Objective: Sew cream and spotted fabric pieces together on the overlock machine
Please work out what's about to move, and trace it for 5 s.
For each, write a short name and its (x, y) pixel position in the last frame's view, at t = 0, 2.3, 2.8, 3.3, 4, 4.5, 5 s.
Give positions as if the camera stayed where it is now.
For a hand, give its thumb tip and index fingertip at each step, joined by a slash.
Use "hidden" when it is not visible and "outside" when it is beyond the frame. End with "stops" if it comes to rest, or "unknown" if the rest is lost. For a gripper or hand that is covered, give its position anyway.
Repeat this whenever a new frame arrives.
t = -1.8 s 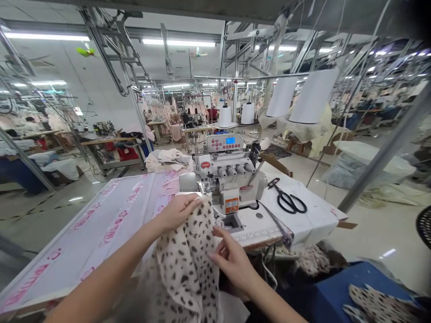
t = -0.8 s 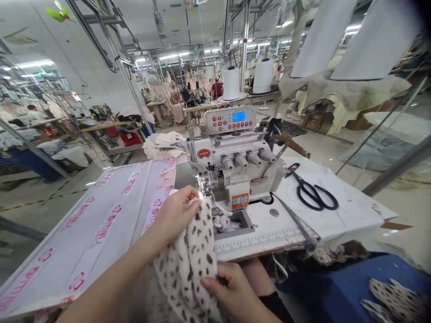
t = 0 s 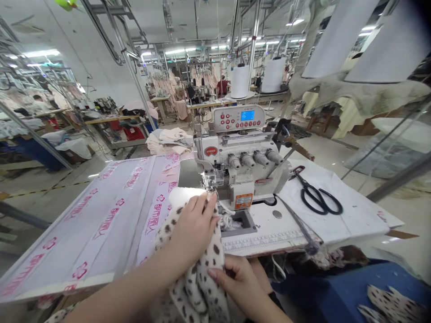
spotted fabric piece: (199, 265) (189, 243) (173, 219) (179, 193) (182, 224) (188, 236) (182, 227)
cream fabric piece: hidden hidden (209, 249) (204, 250) (212, 259) (215, 263) (211, 267)
right hand: (210, 269)/(223, 282) (215, 260)/(221, 273) (207, 291)/(214, 251) (206, 293)/(201, 279) (205, 322)/outside outside outside

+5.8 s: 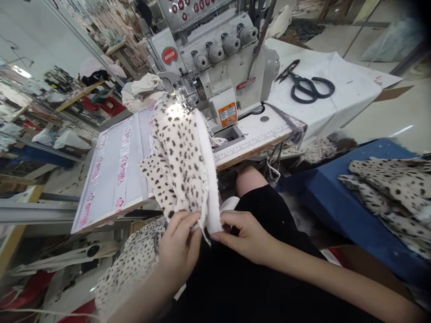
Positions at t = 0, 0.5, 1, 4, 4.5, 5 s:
spotted fabric piece: (176, 161) (177, 167) (179, 171) (168, 155) (162, 138) (173, 129)
cream fabric piece: (210, 178) (213, 187) (213, 174) hidden (216, 177) (207, 160)
left hand: (197, 225)/(201, 215) (198, 229)/(203, 228) (204, 235)/(209, 235) unknown
right hand: (213, 236)/(221, 242) (217, 245)/(227, 249) (214, 232)/(223, 246) (219, 176)/(222, 189) (214, 158)/(209, 167) (205, 154)/(198, 161)

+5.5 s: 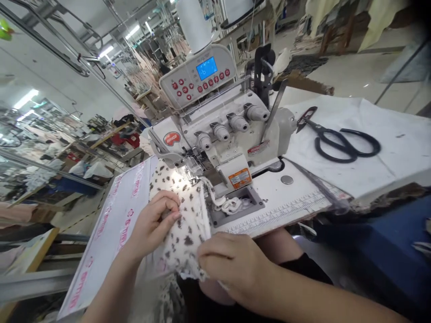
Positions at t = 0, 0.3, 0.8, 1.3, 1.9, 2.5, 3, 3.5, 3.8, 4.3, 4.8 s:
spotted fabric piece: (183, 217) (184, 212) (179, 217) (178, 223) (172, 218) (171, 197) (166, 194) (169, 190) (166, 197) (162, 192) (154, 199)
cream fabric piece: (205, 220) (213, 223) (226, 274) (219, 273) (212, 259) (211, 246) (208, 265) (209, 260) (214, 266) (209, 254) (203, 244)
left hand: (178, 213)/(177, 219) (184, 215)/(199, 205) (184, 200)/(185, 194) (187, 210)/(193, 198) (185, 192)/(188, 191) (177, 213)/(173, 189) (175, 244)/(182, 230) (186, 236)/(195, 225) (192, 245)/(202, 231) (197, 221)/(207, 207) (153, 245)/(162, 237)
right hand: (209, 267)/(203, 276) (223, 265)/(213, 277) (215, 235)/(206, 247) (212, 229)/(205, 240) (214, 203)/(203, 209) (210, 216)/(210, 200) (189, 240)/(189, 234) (196, 239)/(190, 242) (200, 244)/(192, 241) (205, 219)/(193, 218) (186, 238)/(187, 230)

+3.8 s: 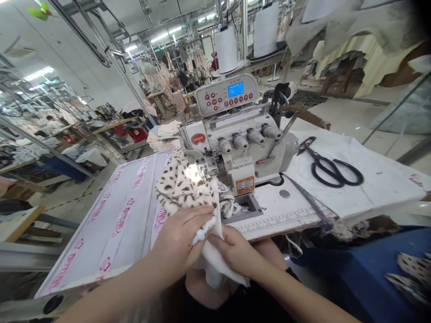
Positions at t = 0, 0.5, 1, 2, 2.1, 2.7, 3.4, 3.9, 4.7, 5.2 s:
spotted fabric piece: (183, 187) (179, 182) (176, 186) (175, 186) (173, 186) (173, 182) (178, 181) stops
cream fabric piece: (217, 255) (213, 244) (209, 234) (204, 238) (205, 238) (197, 241) (203, 243) (206, 250) (209, 244) (208, 247)
left hand: (203, 231)/(214, 220) (209, 212)/(218, 202) (169, 225)/(178, 219) (169, 214)/(169, 205) (162, 214)/(165, 209) (188, 214)/(186, 195) (195, 212)/(206, 199) (204, 211)/(216, 203) (205, 206)/(209, 197) (209, 207)/(216, 203)
right hand: (207, 233)/(198, 231) (213, 213)/(201, 211) (196, 225)/(194, 221) (206, 231)/(200, 231) (211, 230)/(205, 232) (194, 235)/(187, 230) (201, 240)/(193, 246) (207, 241)/(201, 253) (217, 229)/(216, 237) (216, 229)/(223, 241)

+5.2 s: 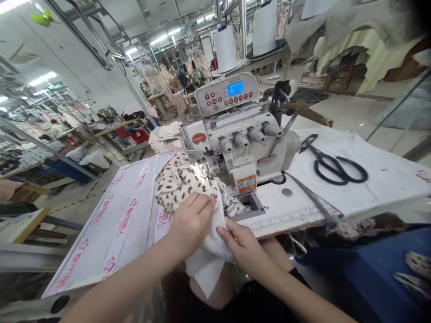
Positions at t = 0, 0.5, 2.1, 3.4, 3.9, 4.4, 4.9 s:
spotted fabric piece: (182, 182) (177, 181) (181, 205) (182, 197) (185, 211) (188, 226) (188, 227)
cream fabric piece: (210, 246) (208, 245) hidden (230, 257) (231, 264) (233, 274) (233, 278)
left hand: (211, 207)/(218, 202) (210, 197)/(212, 192) (196, 269)/(192, 242) (209, 230)/(218, 216) (216, 291)/(222, 291) outside outside
right hand: (219, 228)/(226, 240) (217, 217)/(221, 226) unknown

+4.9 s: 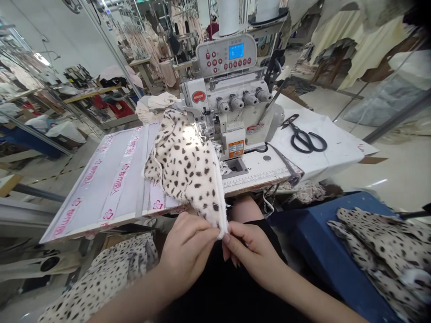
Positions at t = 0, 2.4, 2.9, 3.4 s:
spotted fabric piece: (187, 169) (181, 167) (176, 150) (170, 130)
cream fabric piece: (222, 202) (209, 209) (195, 180) (186, 161)
left hand: (209, 235)/(221, 233) (176, 183)/(170, 167) (173, 160)/(171, 144) (166, 144)/(169, 149)
right hand: (222, 234)/(227, 257) (233, 200)/(223, 206) (224, 173)/(215, 177) (216, 154)/(207, 156)

